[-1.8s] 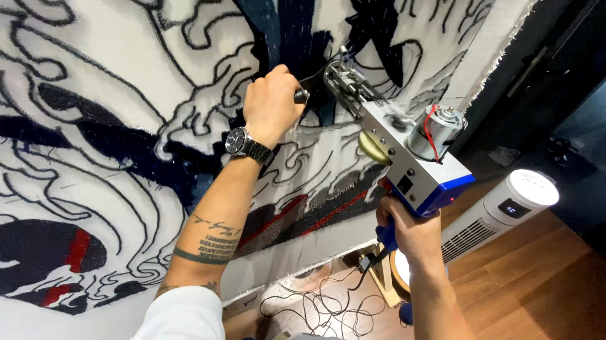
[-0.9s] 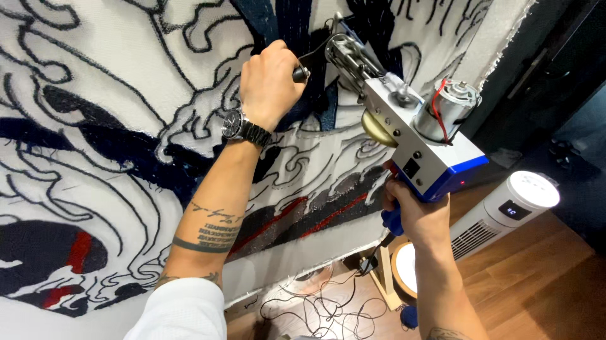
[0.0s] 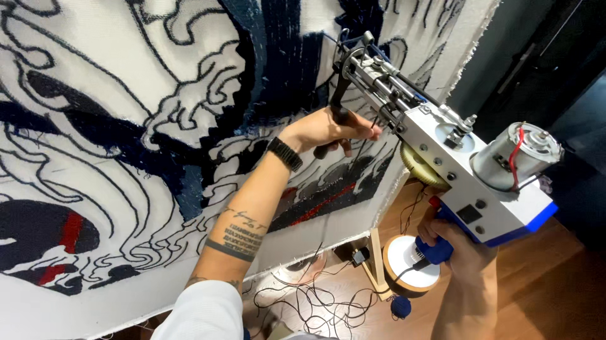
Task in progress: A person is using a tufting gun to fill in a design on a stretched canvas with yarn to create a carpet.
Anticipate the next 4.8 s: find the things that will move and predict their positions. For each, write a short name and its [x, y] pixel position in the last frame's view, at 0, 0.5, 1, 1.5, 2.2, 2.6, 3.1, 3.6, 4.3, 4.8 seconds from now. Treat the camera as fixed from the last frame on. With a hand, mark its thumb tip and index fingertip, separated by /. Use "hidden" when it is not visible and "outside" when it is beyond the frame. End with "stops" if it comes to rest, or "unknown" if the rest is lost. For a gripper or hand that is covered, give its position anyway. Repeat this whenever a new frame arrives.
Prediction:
silver and blue tufting gun: [450, 168] [463, 193] [430, 175] [417, 166] [384, 148] [378, 145] [381, 138] [386, 130] [425, 157] [458, 186]
left hand: [369, 131]/[379, 131] [381, 174]/[377, 173] [357, 175]/[358, 169] [354, 167]/[352, 160] [305, 124]/[292, 129] [296, 108]/[283, 121] [297, 101]/[282, 112] [304, 83]/[284, 98] [360, 136]/[359, 132] [374, 157]/[370, 155]
right hand: [432, 222]/[437, 202] [452, 251]/[446, 223] [423, 238]/[421, 233] [408, 221]/[407, 211] [374, 202]/[376, 212] [370, 197]/[363, 193] [371, 194]/[370, 191] [377, 184]/[376, 167] [412, 209]/[408, 189] [449, 248]/[437, 224]

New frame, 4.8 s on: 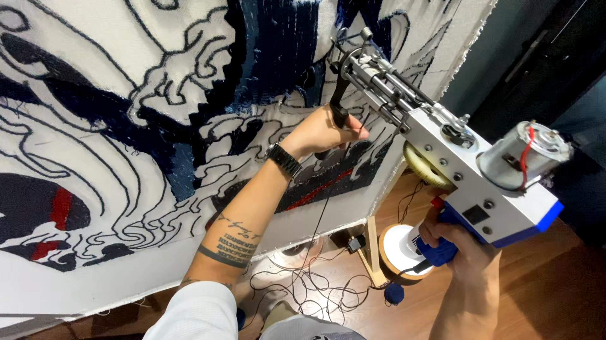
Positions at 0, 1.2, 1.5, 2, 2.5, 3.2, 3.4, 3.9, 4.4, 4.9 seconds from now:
silver and blue tufting gun: [451, 165] [386, 125] [378, 124] [379, 116] [385, 106] [394, 91] [396, 86] [422, 102] [460, 140] [460, 169]
left hand: [367, 135]/[363, 133] [313, 105]/[297, 118] [293, 87]/[283, 102] [292, 75]/[283, 89] [297, 62]/[287, 74] [302, 42]/[289, 54] [303, 35]/[288, 47] [344, 89]/[344, 78] [365, 121]/[384, 116] [380, 157]/[369, 161]
right hand: [438, 227]/[427, 203] [377, 179]/[372, 170] [360, 169]/[355, 161] [366, 167]/[359, 152] [373, 164]/[372, 143] [379, 149]/[380, 130] [381, 143]/[382, 126] [407, 162]/[407, 131] [450, 207]/[451, 172] [450, 232]/[458, 204]

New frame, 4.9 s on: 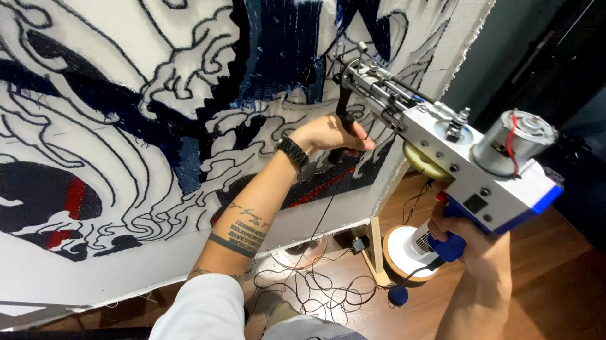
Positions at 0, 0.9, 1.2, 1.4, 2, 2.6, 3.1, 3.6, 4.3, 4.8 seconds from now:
silver and blue tufting gun: [450, 159] [426, 144] [414, 136] [414, 142] [412, 133] [383, 130] [383, 125] [382, 123] [388, 111] [395, 96]
left hand: [375, 148]/[364, 152] [357, 132]/[359, 136] [356, 128]/[356, 125] [354, 134]/[354, 129] [355, 126]/[354, 122] [317, 107]/[306, 114] [306, 90]/[294, 108] [301, 80]/[287, 97] [306, 66]/[292, 82] [307, 51]/[288, 72]
right hand: [440, 219]/[448, 192] [421, 207]/[418, 180] [408, 194]/[407, 166] [407, 200]/[409, 174] [404, 192]/[406, 171] [379, 168]/[388, 164] [364, 171]/[365, 182] [365, 173]/[361, 162] [372, 164]/[366, 151] [380, 155]/[377, 134]

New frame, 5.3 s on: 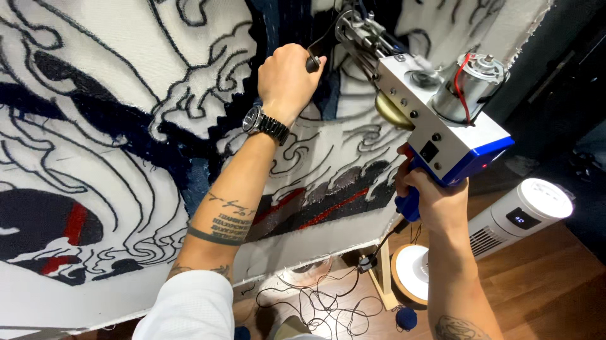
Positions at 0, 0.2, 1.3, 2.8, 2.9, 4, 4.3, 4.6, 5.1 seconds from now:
silver and blue tufting gun: [419, 113] [421, 118] [485, 198] [453, 183] [450, 179] [409, 152] [408, 152] [410, 146] [415, 137]
left hand: [322, 58]/[302, 79] [330, 64]/[309, 85] [376, 158]/[376, 160] [364, 170]/[348, 153] [362, 168]/[347, 153] [314, 123]/[310, 125] [310, 124]/[309, 125] [312, 119]/[310, 118] [313, 110]/[309, 110]
right hand: [407, 173]/[407, 152] [407, 179]/[406, 150] [478, 267]/[475, 239] [449, 251]/[445, 227] [448, 249]/[445, 224] [392, 205]/[389, 192] [391, 202]/[387, 199] [396, 204]/[387, 187] [400, 198]/[395, 180]

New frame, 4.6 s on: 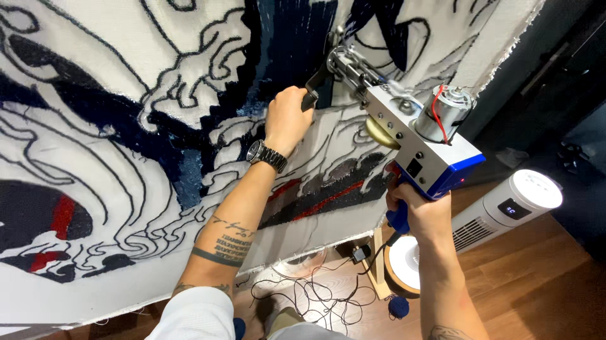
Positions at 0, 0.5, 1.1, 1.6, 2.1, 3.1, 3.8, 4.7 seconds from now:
silver and blue tufting gun: [407, 132] [412, 122] [422, 107] [428, 96] [458, 118] [460, 162] [441, 147] [414, 127]
left hand: [308, 106]/[306, 105] [309, 97]/[306, 98] [317, 77]/[310, 83] [309, 70]/[306, 76] [370, 94]/[373, 96] [375, 154]/[361, 157] [365, 145]/[363, 145] [329, 98]/[316, 116]
right hand: [393, 188]/[385, 171] [397, 183]/[393, 165] [406, 170]/[405, 149] [414, 160]/[416, 138] [440, 190]/[433, 164] [453, 238]/[449, 211] [432, 214]/[431, 195] [402, 187]/[396, 169]

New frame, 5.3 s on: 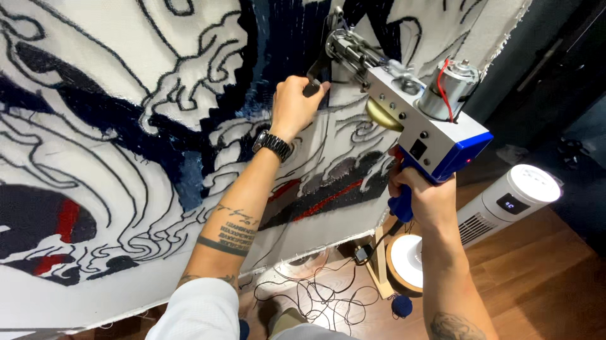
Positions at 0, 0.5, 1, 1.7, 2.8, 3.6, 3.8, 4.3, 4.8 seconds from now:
silver and blue tufting gun: [409, 113] [417, 102] [425, 90] [438, 60] [518, 124] [482, 163] [473, 160] [459, 152] [449, 142]
left hand: [323, 86]/[311, 104] [326, 71]/[313, 91] [326, 56]/[314, 80] [337, 29]/[311, 54] [392, 90]/[394, 96] [373, 142]/[374, 140] [365, 146]/[364, 146] [356, 144]/[353, 143] [357, 141]/[352, 141]
right hand: [396, 174]/[390, 154] [401, 166]/[398, 146] [405, 153]/[406, 135] [420, 133]/[422, 110] [493, 208]/[483, 169] [478, 238]/[470, 203] [470, 235]/[469, 197] [458, 225]/[457, 189] [449, 213]/[449, 181]

